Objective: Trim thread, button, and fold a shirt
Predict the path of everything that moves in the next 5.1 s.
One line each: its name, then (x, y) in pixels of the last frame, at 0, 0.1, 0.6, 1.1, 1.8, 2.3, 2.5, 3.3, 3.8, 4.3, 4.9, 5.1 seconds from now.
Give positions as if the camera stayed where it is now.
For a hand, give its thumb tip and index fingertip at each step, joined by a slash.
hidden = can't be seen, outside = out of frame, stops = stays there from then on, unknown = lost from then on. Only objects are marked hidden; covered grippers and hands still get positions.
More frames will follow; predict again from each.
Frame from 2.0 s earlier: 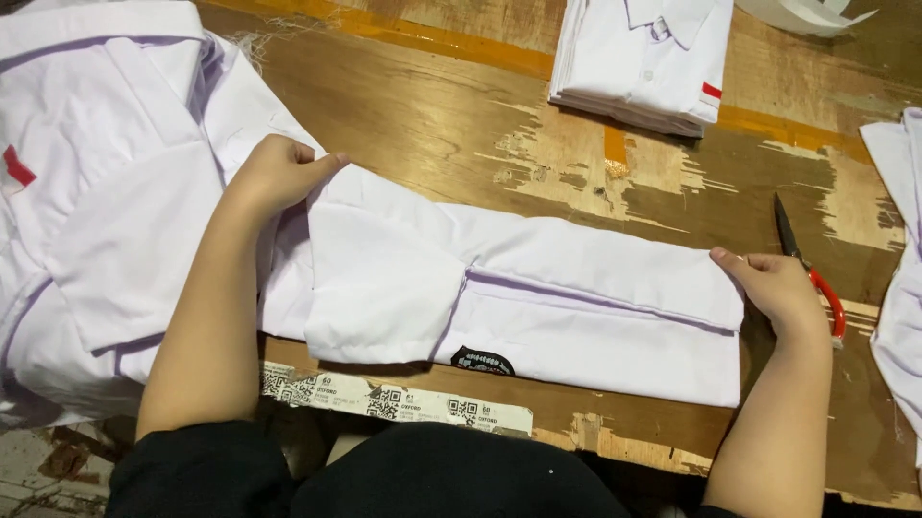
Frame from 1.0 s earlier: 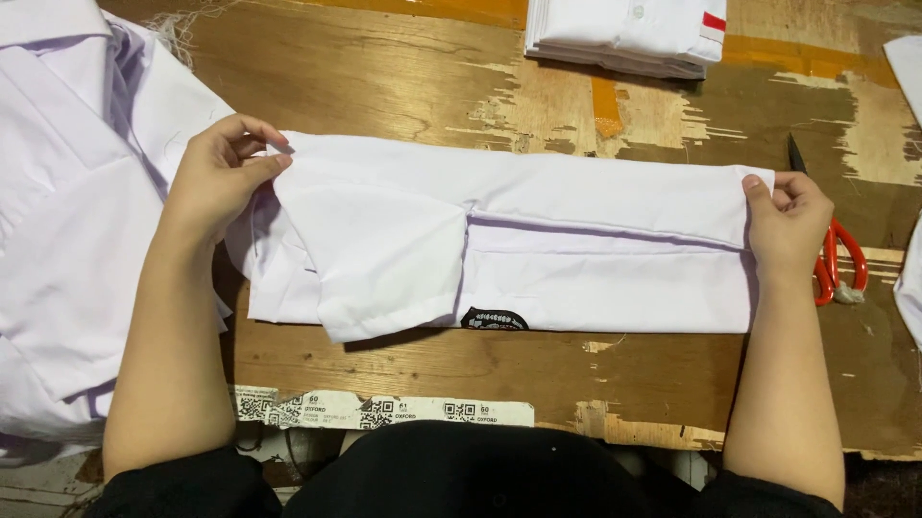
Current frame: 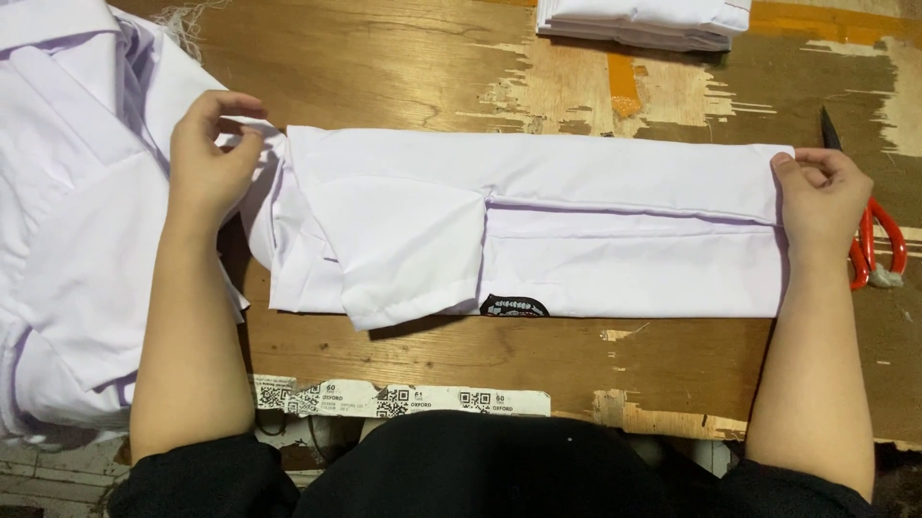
white short-sleeved shirt: (521, 224) (526, 228) (529, 226) (527, 226) (535, 223) (537, 221) (541, 222) (572, 207) (562, 200) (556, 199) stops
left hand: (247, 131)/(258, 110) (285, 145)/(291, 111) (275, 133)/(293, 121) (289, 141)/(303, 127) (272, 159)/(306, 131) (351, 286)/(443, 249) (367, 264)/(433, 233) (447, 217)/(441, 138) (454, 220)/(421, 146) (445, 187)/(419, 135) stops
right hand: (779, 155)/(788, 156) (780, 159)/(791, 159) (787, 157)/(797, 164) (776, 158)/(785, 163) (787, 158)/(791, 166) (797, 164)/(798, 170) (809, 159)/(809, 164) (503, 291)/(499, 247) (526, 252)/(519, 245) (583, 174)/(585, 133) (646, 165)/(646, 128) (770, 139)/(810, 117)

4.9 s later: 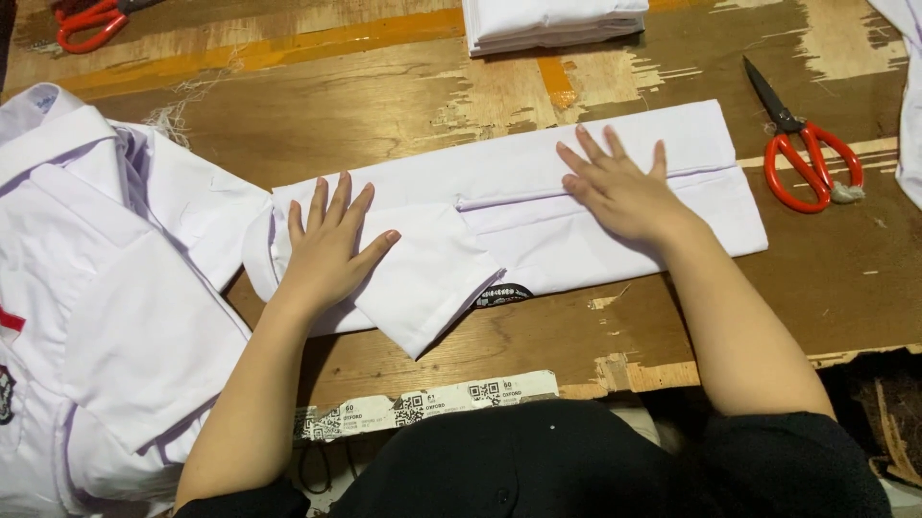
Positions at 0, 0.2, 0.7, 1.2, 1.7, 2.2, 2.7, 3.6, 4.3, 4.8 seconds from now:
white short-sleeved shirt: (507, 214) (504, 215) (500, 219) (494, 220) (488, 222) (489, 222) (486, 220) (489, 220) stops
left hand: (395, 234)/(371, 188) (395, 232)/(372, 187) (343, 213)/(322, 187) (282, 194)/(282, 195) (265, 179)/(270, 176) (273, 187)/(276, 177) (270, 179)/(268, 198) (253, 185)/(266, 178) (264, 188)/(269, 178) (248, 187)/(251, 191)
right hand: (577, 168)/(573, 134) (687, 118)/(723, 89) (716, 112)/(734, 98) (709, 112)/(716, 98) (719, 102)/(726, 99) (718, 106)/(723, 118) (707, 106)/(715, 114) (723, 112)/(729, 123) (718, 108)/(719, 114) (742, 109)/(743, 116)

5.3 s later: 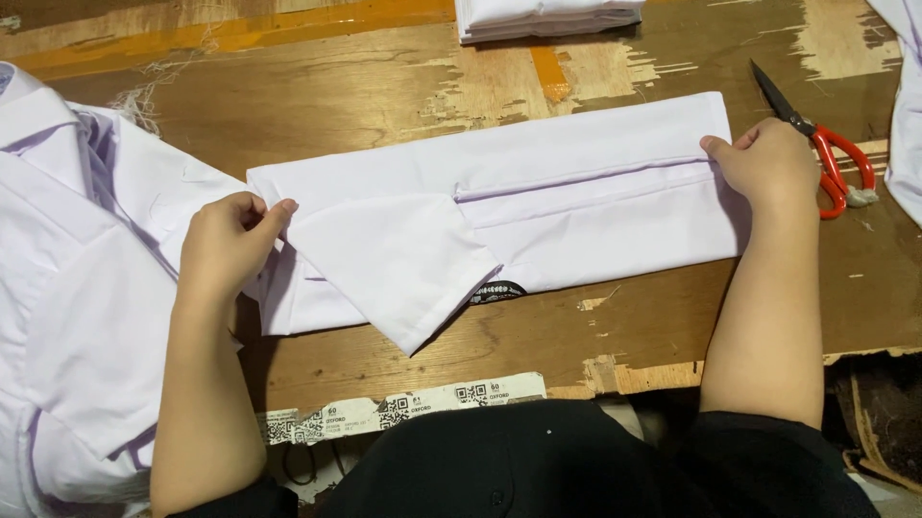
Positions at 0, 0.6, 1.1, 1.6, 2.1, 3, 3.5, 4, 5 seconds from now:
left hand: (288, 205)/(268, 238) (279, 211)/(265, 235) (284, 224)/(271, 227) (286, 212)/(264, 199) (263, 176)/(268, 165) (253, 198)/(264, 159) (255, 181)/(257, 166) (248, 166)/(252, 159) (247, 157)/(250, 148)
right hand: (707, 138)/(738, 155) (727, 137)/(745, 149) (723, 147)/(740, 158) (729, 131)/(757, 129) (642, 114)/(665, 88) (673, 110)/(702, 86) stops

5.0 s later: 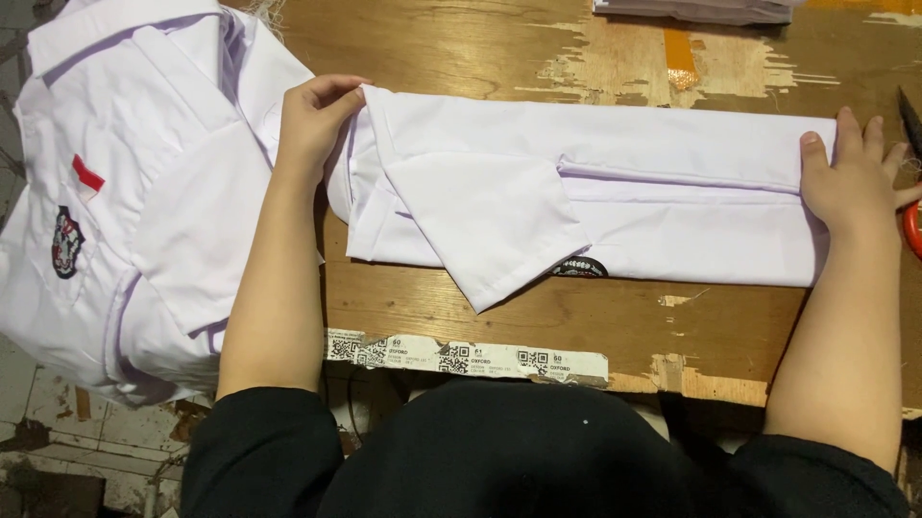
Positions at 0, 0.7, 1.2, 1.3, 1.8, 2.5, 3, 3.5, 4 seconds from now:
white short-sleeved shirt: (583, 190) (583, 187) (607, 185) (608, 183) (616, 185) (602, 192) (600, 198) (595, 206) (599, 205)
left hand: (365, 93)/(370, 84) (366, 90)/(371, 84) (370, 95)/(381, 84) (370, 91)/(381, 81) (388, 93)/(390, 87) (449, 239)/(494, 225) (439, 271)/(488, 233) (448, 182)/(451, 189) (441, 163)/(434, 153)
right hand: (815, 133)/(846, 111) (813, 134)/(847, 110) (691, 108)/(695, 90) (608, 121)/(605, 108) (530, 73)/(529, 77) (631, 222)/(610, 182) (567, 212)/(546, 213) (592, 165)/(567, 146) (565, 181)/(572, 153)

